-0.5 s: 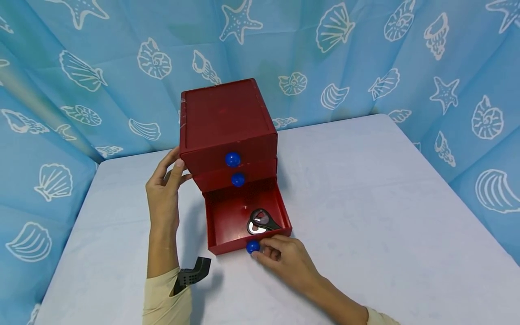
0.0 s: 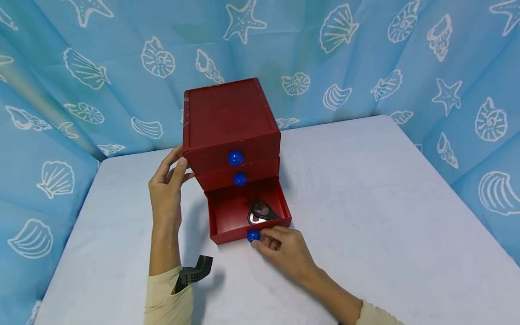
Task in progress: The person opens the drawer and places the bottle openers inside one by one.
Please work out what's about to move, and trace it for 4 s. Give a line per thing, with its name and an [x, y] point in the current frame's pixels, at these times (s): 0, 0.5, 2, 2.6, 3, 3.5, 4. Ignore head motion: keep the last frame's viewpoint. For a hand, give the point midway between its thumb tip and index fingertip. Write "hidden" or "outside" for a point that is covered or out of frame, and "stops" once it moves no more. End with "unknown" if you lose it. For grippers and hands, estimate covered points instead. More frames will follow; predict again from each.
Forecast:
red plastic drawer with blue knob: [248, 216] [247, 212] [243, 201] [242, 195] stops
left hand: [191, 153] [192, 154] [191, 154] [192, 154] [191, 154] [178, 172] [192, 171]
right hand: [261, 239] [258, 229] [254, 209] [252, 202] [251, 198] [302, 166] [317, 154]

